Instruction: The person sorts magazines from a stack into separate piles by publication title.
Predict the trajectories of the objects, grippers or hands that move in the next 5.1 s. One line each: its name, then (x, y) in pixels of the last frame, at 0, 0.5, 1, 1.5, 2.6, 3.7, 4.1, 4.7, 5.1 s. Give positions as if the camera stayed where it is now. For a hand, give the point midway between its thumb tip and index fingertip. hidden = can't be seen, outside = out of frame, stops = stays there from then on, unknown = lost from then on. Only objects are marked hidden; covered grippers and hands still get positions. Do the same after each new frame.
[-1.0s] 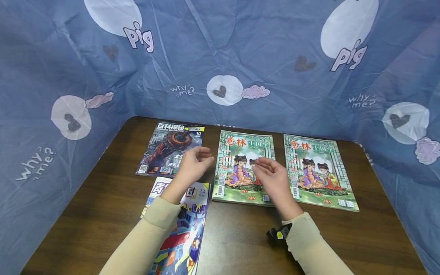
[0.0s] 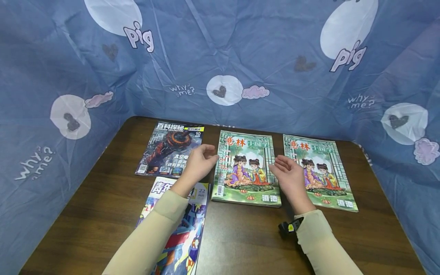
green magazine with two girls on the cover: (246, 167) (246, 167) (246, 167) (246, 167) (246, 167) (247, 165) (247, 165) (252, 162) (260, 163)
left hand: (214, 151) (215, 151) (216, 152) (216, 153) (218, 156) (220, 157) (220, 156) (224, 155) (230, 156)
right hand: (269, 159) (271, 160) (272, 161) (272, 162) (270, 162) (270, 162) (270, 163) (273, 162) (281, 162)

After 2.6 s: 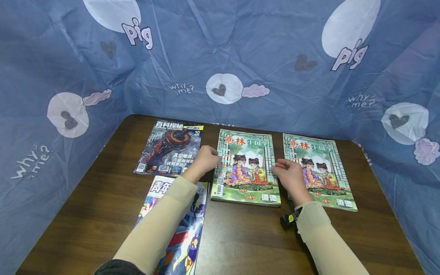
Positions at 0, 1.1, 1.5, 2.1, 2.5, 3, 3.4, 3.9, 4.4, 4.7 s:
green magazine with two girls on the cover: (245, 167) (247, 165) (247, 164) (252, 161) (260, 162) (271, 166) (280, 169) (295, 170) (310, 172) (315, 173)
left hand: (218, 155) (220, 156) (220, 155) (223, 154) (229, 155) (239, 156) (248, 158) (264, 160) (276, 164) (282, 168)
right hand: (270, 162) (270, 162) (270, 162) (273, 161) (281, 162) (291, 164) (300, 166) (315, 168) (327, 171) (330, 172)

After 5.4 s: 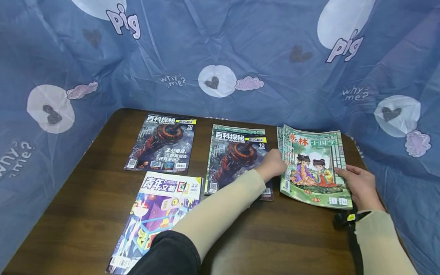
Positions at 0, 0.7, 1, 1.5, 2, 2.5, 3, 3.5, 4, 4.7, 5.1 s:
left hand: (274, 165) (277, 168) (278, 170) (276, 168) (276, 153) (252, 145) (224, 147) (212, 150) (209, 152) (212, 153) (213, 153)
right hand: (330, 165) (331, 167) (333, 166) (339, 163) (333, 155) (311, 151) (291, 154) (277, 157) (272, 158) (266, 159) (265, 159)

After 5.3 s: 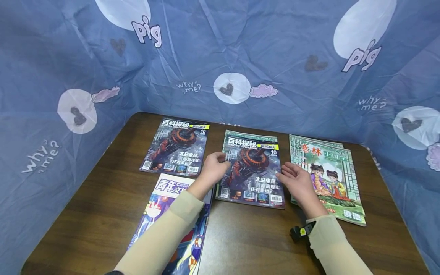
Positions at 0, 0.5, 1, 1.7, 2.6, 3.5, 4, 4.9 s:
dark science magazine with a red space structure: (251, 170) (251, 170) (251, 169) (254, 169) (256, 168) (245, 165) (232, 163) (210, 156)
left hand: (225, 157) (224, 157) (223, 155) (228, 159) (226, 156) (216, 155) (204, 154) (187, 148)
right hand: (277, 166) (276, 166) (276, 167) (277, 167) (278, 167) (267, 164) (258, 161) (235, 156)

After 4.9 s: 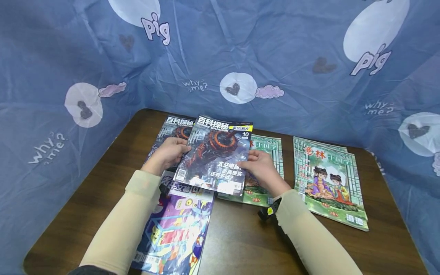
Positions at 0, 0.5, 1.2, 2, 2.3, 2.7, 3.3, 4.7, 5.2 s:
dark science magazine with a red space structure: (217, 154) (206, 151) (194, 146) (188, 144) stops
left hand: (190, 146) (182, 144) (170, 140) (163, 137) (163, 138) (163, 141) (161, 142) (212, 146) (219, 155)
right hand: (239, 156) (229, 151) (215, 148) (207, 147) (206, 149) (207, 150) (214, 149) (259, 151) (274, 158)

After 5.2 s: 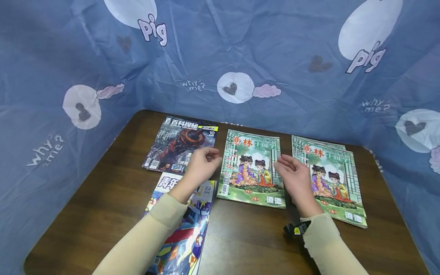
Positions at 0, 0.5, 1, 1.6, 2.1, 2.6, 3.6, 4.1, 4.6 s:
left hand: (218, 154) (218, 157) (219, 158) (220, 156) (220, 153) (223, 155) (226, 159) stops
right hand: (273, 157) (279, 164) (283, 166) (281, 167) (280, 166) (277, 165) stops

